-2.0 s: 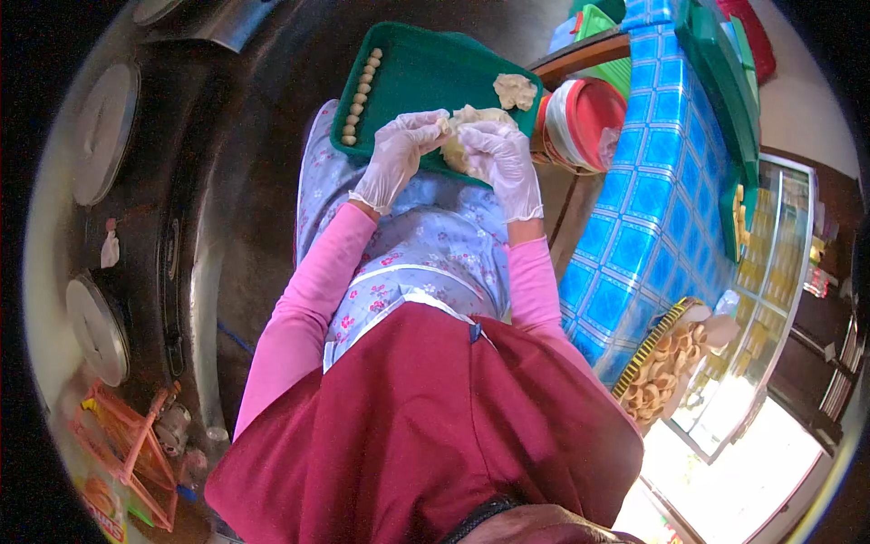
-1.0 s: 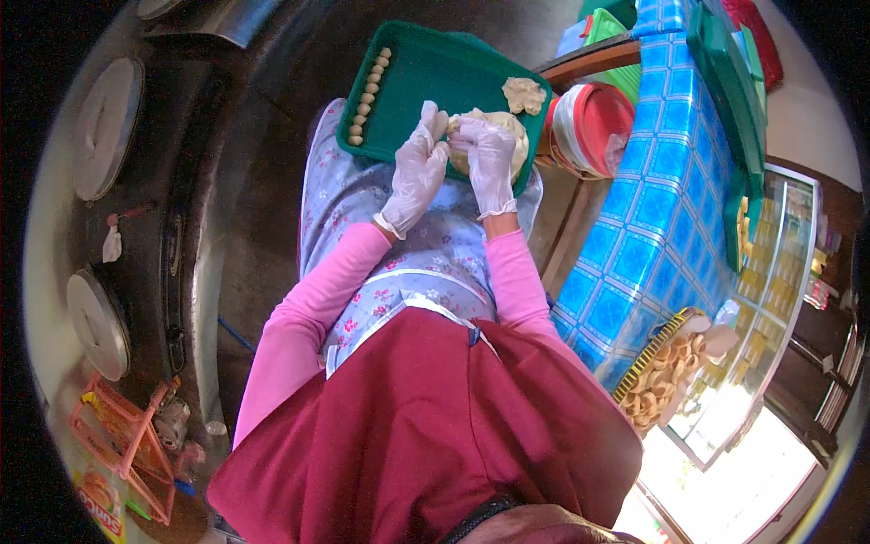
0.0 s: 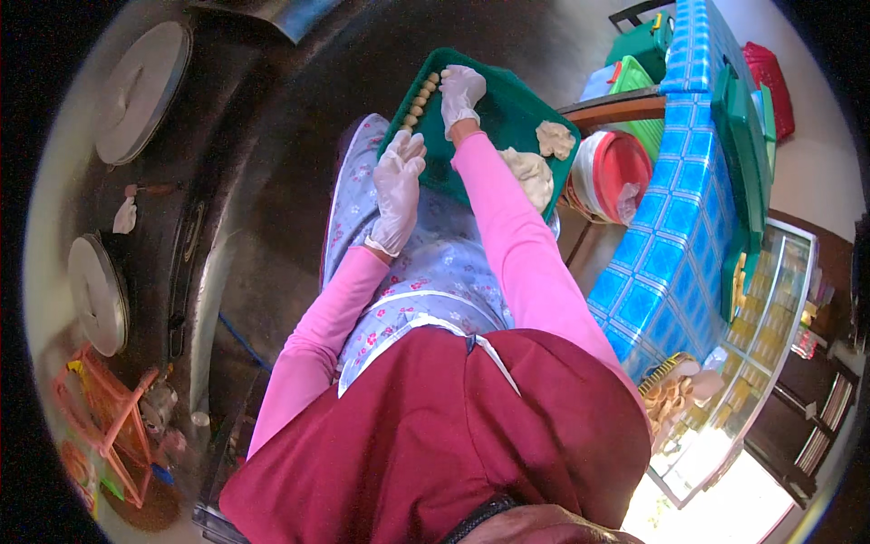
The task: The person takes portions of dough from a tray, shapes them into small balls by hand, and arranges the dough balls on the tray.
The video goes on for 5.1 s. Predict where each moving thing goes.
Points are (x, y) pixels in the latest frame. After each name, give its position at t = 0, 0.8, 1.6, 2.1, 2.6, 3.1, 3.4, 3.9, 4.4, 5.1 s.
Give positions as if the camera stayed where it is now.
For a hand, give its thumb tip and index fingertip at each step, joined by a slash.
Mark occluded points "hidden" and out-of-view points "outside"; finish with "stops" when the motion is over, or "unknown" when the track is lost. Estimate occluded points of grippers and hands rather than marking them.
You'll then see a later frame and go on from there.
left hand: (421, 160)/(406, 130) (340, 118)/(351, 102) (319, 123)/(348, 100) (320, 121)/(351, 98) (313, 129)/(341, 107) unknown
right hand: (452, 68)/(449, 63) (464, 74)/(467, 66) (414, 127)/(418, 121) (432, 93)/(434, 91) (427, 73)/(426, 72) (446, 60)/(449, 54) (425, 104)/(422, 102) (432, 128)/(436, 116) (404, 115)/(409, 105) (418, 77)/(418, 72)

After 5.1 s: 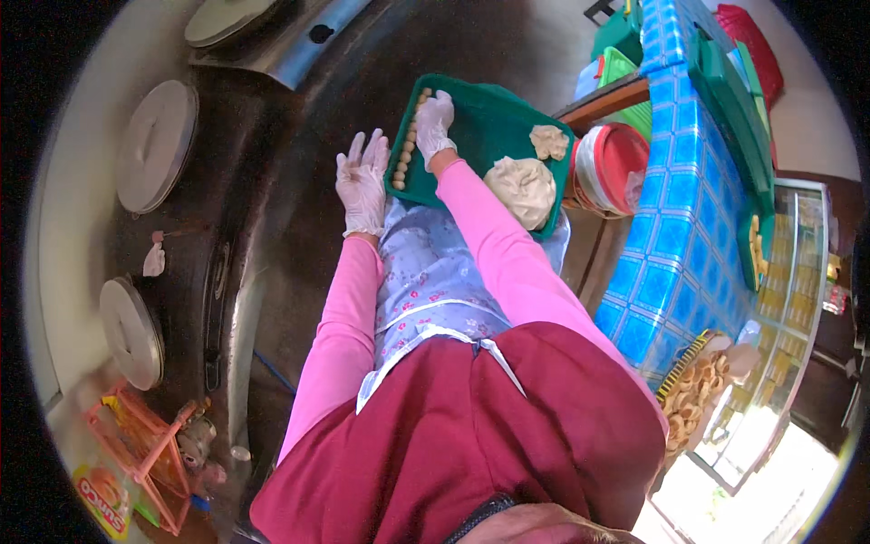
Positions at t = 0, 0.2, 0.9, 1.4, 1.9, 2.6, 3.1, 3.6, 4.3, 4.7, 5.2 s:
small dough ball: hidden hidden hidden (501, 184) (506, 159) (518, 168) (540, 172) (553, 187) (499, 166) (489, 168) (476, 172)
left hand: (323, 168)/(345, 146) (328, 163)/(351, 146) (476, 181)/(479, 179) (510, 190)/(518, 181) (500, 155)/(505, 143) (521, 165)/(524, 153) (530, 185)/(535, 181) (550, 209)/(557, 205) (508, 189)/(515, 180) (501, 188)/(499, 164) (476, 170)/(479, 165)
right hand: (407, 107)/(407, 103) (454, 122)/(455, 124) (491, 189)/(495, 191) (517, 186)/(512, 172) (539, 130)/(540, 134) (534, 167)/(530, 169) (548, 193)/(543, 193) (550, 204)/(550, 208) (518, 174)/(518, 176) (501, 187)/(500, 179) (498, 182)/(501, 159)

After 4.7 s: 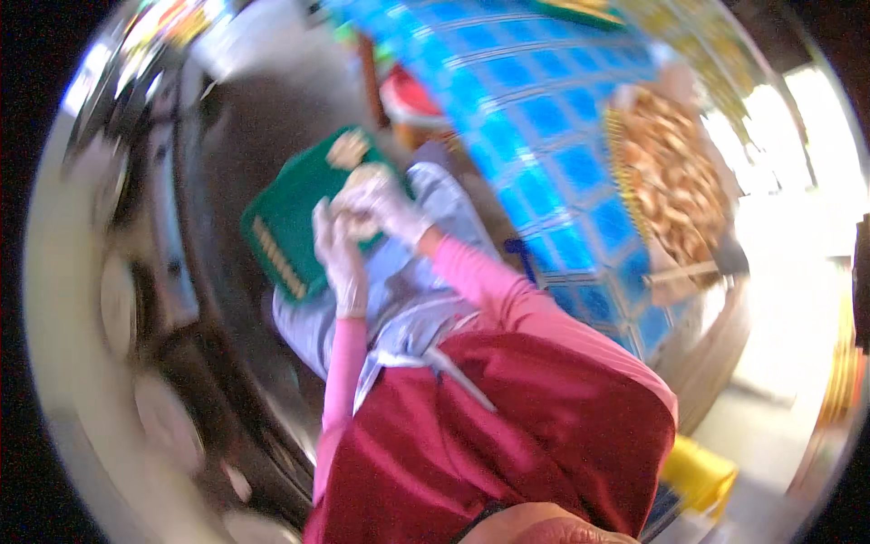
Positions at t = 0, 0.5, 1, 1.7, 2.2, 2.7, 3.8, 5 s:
small dough ball: (331, 214) (326, 225) (322, 231) (331, 220) (298, 218) (308, 224) (304, 291) (304, 291)
left hand: (335, 224)/(322, 209) (318, 229)/(318, 223) (317, 231)/(313, 224) (320, 228)/(321, 221) (287, 231)/(282, 222) (300, 226)/(300, 220) (235, 349)/(235, 333) (272, 290)/(278, 275)
right hand: (343, 218)/(337, 214) (342, 216)/(328, 200) (351, 208)/(349, 208) (328, 222)/(323, 218) (349, 204)/(338, 198) (308, 219)/(301, 216) (307, 269)/(305, 267) (356, 229)/(362, 230)

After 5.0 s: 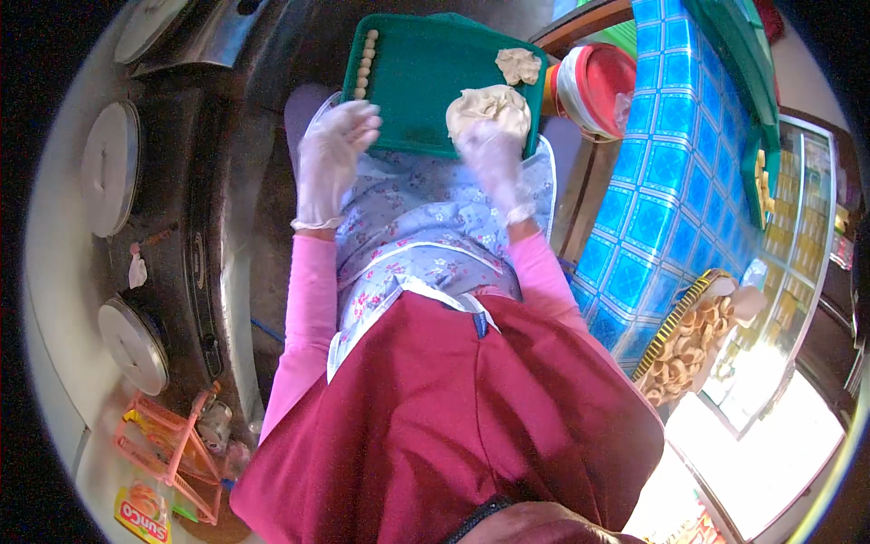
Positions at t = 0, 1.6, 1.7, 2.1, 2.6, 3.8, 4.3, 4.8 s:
small dough ball: hidden (480, 108) (476, 112) (457, 100) (459, 97) (468, 108) (465, 125) (462, 118)
left hand: (343, 110)/(360, 101) (494, 124)/(507, 108) (484, 123)/(494, 103) (454, 89)/(463, 83) (447, 93)/(453, 87) (458, 106)/(464, 103) (461, 118)/(464, 109) (456, 116)/(459, 103)
right hand: (464, 133)/(466, 138) (515, 112)/(510, 110) (496, 107)/(492, 105) (508, 51)/(509, 53) (487, 84)/(476, 90) (495, 105)/(489, 108) (475, 119)/(469, 115) (472, 112)/(470, 107)

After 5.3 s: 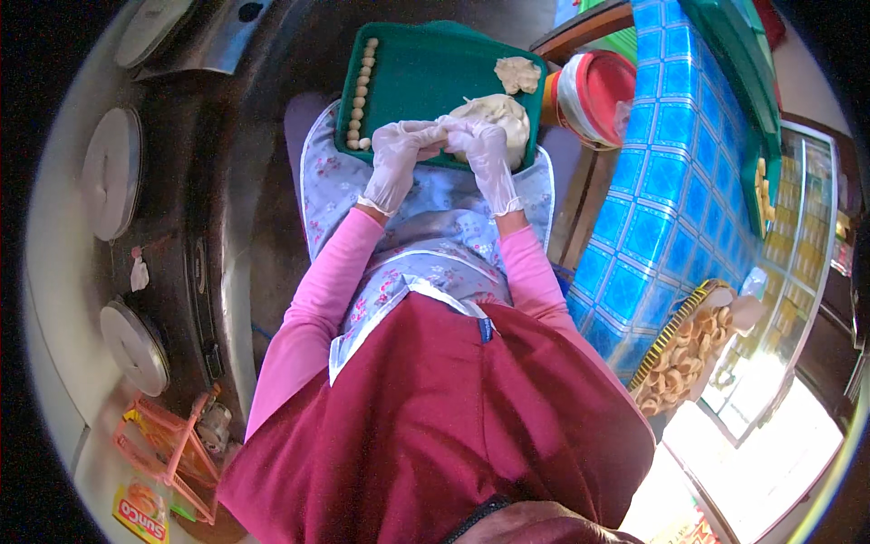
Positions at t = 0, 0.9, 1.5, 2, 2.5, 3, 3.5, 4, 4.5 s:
small dough ball: (444, 132) (365, 132) stops
small dough ball: hidden hidden hidden (488, 130) (447, 117) (456, 117) (462, 132) (455, 124) (455, 138)
left hand: (436, 125)/(440, 123) (309, 132)/(316, 123) (485, 129)/(498, 119) (485, 126)/(494, 118) (436, 109)/(444, 98) (450, 115)/(455, 111) (459, 125)/(458, 119) (449, 120)/(439, 104) (449, 127)/(452, 122)
right hand: (451, 132)/(443, 122) (388, 118)/(379, 113) (483, 123)/(492, 119) (508, 129)/(505, 122) (511, 83)/(516, 89) (475, 114)/(470, 115) (466, 124)/(463, 126) (461, 122)/(460, 117) (460, 130)/(454, 126)

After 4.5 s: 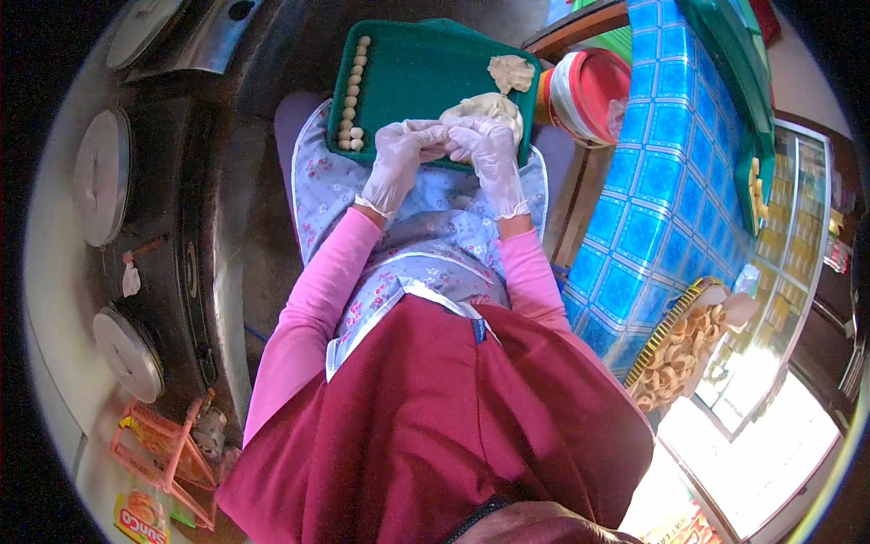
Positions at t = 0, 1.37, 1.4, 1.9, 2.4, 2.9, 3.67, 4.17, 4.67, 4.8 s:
small dough ball: (447, 137) (444, 138) (442, 138) (432, 129) (368, 122) (364, 122) stops
small dough piece: hidden hidden hidden hidden hidden hidden hidden (497, 113) (418, 95) (428, 98)
left hand: (441, 126)/(444, 121) (442, 126)/(442, 111) (439, 126)/(439, 110) (437, 128)/(433, 115) (339, 126)/(324, 104) (333, 119)/(344, 107) (476, 140)/(484, 124) (470, 111)/(486, 103) (424, 93)/(424, 81) (423, 94)/(424, 86)
right hand: (453, 130)/(447, 126) (458, 124)/(454, 123) (456, 124)/(452, 123) (441, 129)/(440, 114) (376, 112)/(371, 110) (422, 93)/(417, 85) (473, 124)/(479, 127) (524, 102)/(514, 98) (491, 69)/(486, 72) (509, 59)/(511, 65)

